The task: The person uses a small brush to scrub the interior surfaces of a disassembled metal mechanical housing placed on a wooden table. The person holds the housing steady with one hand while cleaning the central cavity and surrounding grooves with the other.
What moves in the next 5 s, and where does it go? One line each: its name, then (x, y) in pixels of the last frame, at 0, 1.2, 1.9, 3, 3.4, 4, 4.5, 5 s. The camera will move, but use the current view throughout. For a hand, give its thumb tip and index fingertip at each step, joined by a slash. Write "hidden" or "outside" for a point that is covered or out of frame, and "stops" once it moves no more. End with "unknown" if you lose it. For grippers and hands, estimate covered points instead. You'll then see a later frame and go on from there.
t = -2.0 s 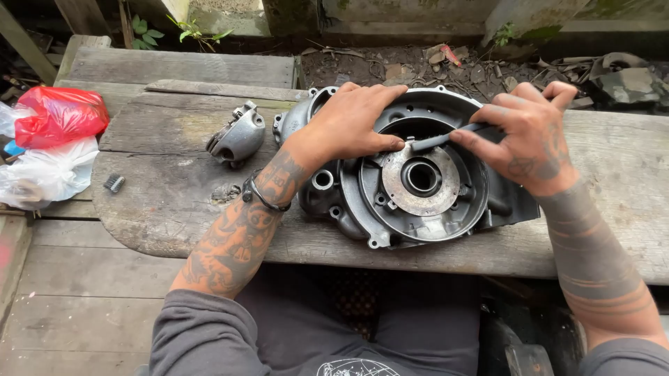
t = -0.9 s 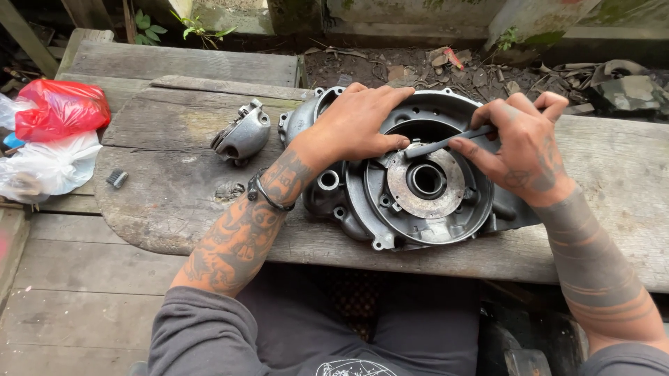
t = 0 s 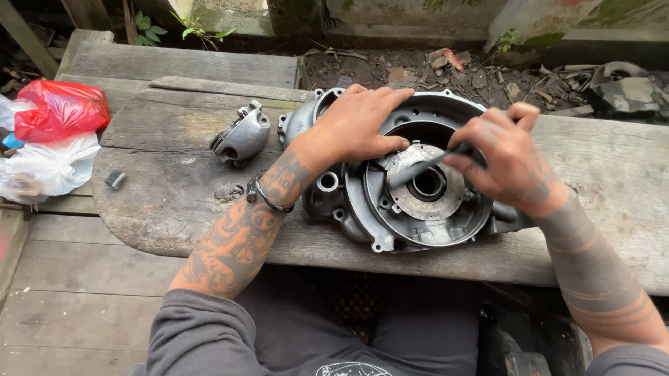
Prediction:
small gray brush: (437, 160) (434, 161) (437, 154) (453, 135) (454, 134) (461, 136) (432, 170) (430, 174)
left hand: (407, 143)/(411, 91) (409, 143)/(412, 91) (409, 144)/(412, 91) (412, 163)/(430, 136) (412, 169)/(427, 141) (407, 144)/(439, 119) (409, 154)/(422, 118) (409, 155)/(422, 119)
right hand: (442, 157)/(457, 148) (440, 158)/(451, 148) (444, 151)/(455, 142) (471, 130)/(483, 124) (472, 129)/(484, 123) (471, 133)/(482, 125) (438, 168)/(454, 153) (434, 175)/(450, 156)

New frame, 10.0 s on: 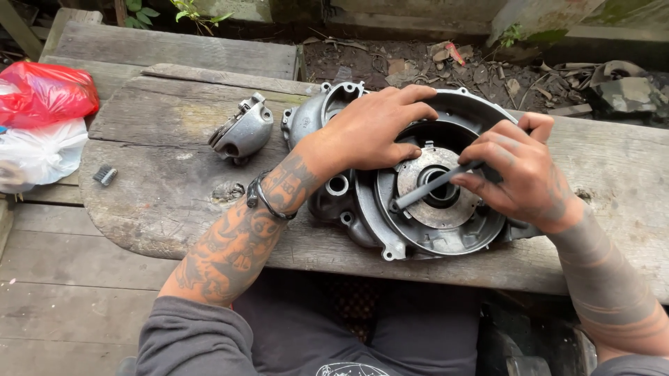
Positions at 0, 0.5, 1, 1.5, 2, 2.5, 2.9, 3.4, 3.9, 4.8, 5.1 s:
small gray brush: (443, 179) (452, 157) (445, 167) (451, 164) (459, 150) (446, 172) (452, 158) (445, 179) (449, 166) (450, 161) (450, 159)
right hand: (451, 179)/(467, 163) (460, 152)/(476, 142) (453, 165)/(467, 153) (457, 162)/(473, 150) (465, 149)/(480, 140) (453, 171)/(466, 156) (458, 156)/(477, 146) (450, 179)/(466, 166) (457, 163)/(473, 153) (458, 159)/(472, 151) (458, 157)/(472, 148)

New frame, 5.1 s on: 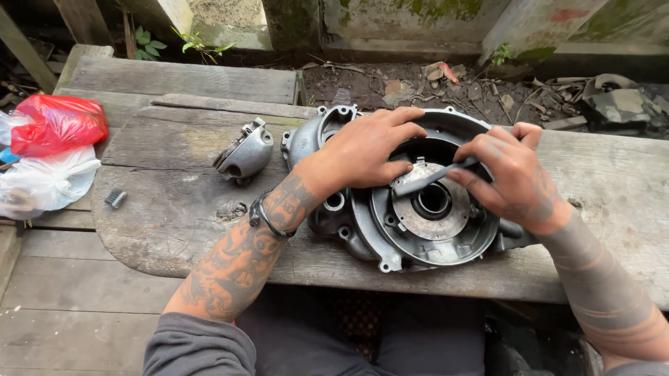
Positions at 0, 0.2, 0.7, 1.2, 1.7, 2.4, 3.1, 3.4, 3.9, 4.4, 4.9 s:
small gray brush: (440, 173) (439, 177) (436, 188) (442, 170) (438, 184) (443, 169) (438, 183) (449, 165) (453, 162) (443, 185) (461, 149)
left hand: (407, 169)/(421, 136) (407, 168)/(421, 135) (407, 167)/(422, 136) (408, 168)/(423, 137) (408, 168)/(421, 136) (407, 167)/(422, 136) (406, 167)/(420, 135) (411, 161)/(423, 129) (411, 167)/(430, 132) (417, 159)/(435, 122) (418, 156)/(435, 120)
right hand: (447, 172)/(460, 163) (446, 174)/(458, 167) (440, 190)/(455, 175) (451, 168)/(462, 160) (442, 185)/(457, 171) (450, 168)/(461, 159) (441, 183)/(455, 170) (451, 165)/(464, 149) (459, 162)/(469, 148) (449, 184)/(463, 167) (466, 150)/(481, 140)

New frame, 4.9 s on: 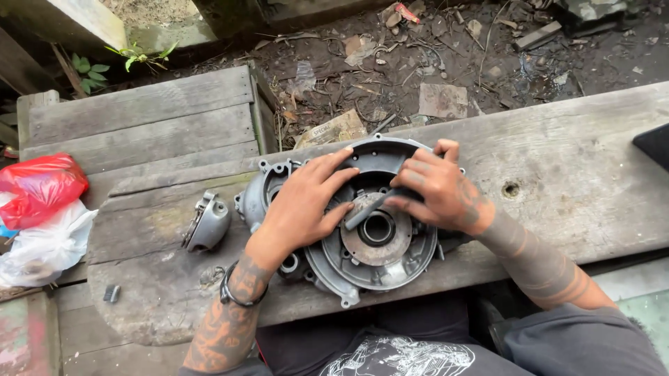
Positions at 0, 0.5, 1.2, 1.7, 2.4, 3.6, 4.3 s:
small gray brush: (382, 200) (373, 223) (376, 210) (374, 221) (380, 226) (382, 224) (372, 240)
left hand: (350, 207)/(358, 172) (349, 208)/(358, 175) (349, 209)/(356, 175) (348, 211)/(353, 178) (351, 218)/(355, 187) (352, 219)/(352, 191) (353, 215)/(357, 186)
right hand: (385, 202)/(398, 186) (376, 225)/(388, 208) (382, 211)/(392, 196) (376, 223)/(387, 207) (383, 226)/(395, 209) (381, 228)/(395, 212) (376, 242)/(388, 228)

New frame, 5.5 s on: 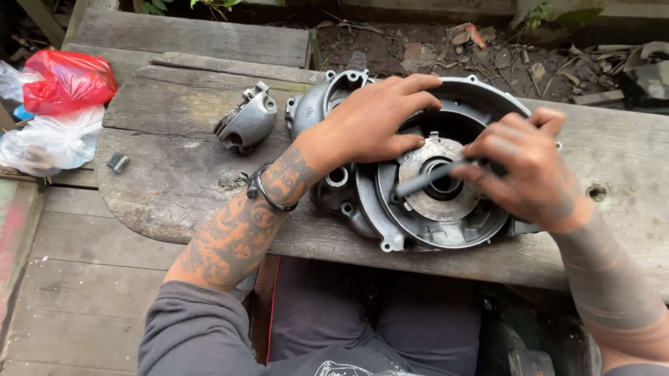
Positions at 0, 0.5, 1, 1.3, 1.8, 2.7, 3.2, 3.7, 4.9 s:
small gray brush: (443, 171) (460, 150) (449, 167) (454, 155) (487, 128) (473, 130) (452, 159) (460, 141) (458, 159)
left hand: (419, 144)/(436, 110) (419, 145)/(436, 110) (418, 145)/(435, 110) (417, 141)/(436, 109) (418, 140)/(435, 111) (414, 115)/(434, 108) (415, 115)/(433, 108) (414, 116)/(433, 108) (417, 140)/(432, 110)
right hand: (451, 171)/(466, 158) (464, 149)/(489, 141) (454, 168)/(471, 156) (459, 157)/(477, 143) (489, 127)/(519, 123) (473, 132)/(494, 124) (454, 161)/(469, 149) (463, 142)/(483, 137) (462, 160)/(480, 148)

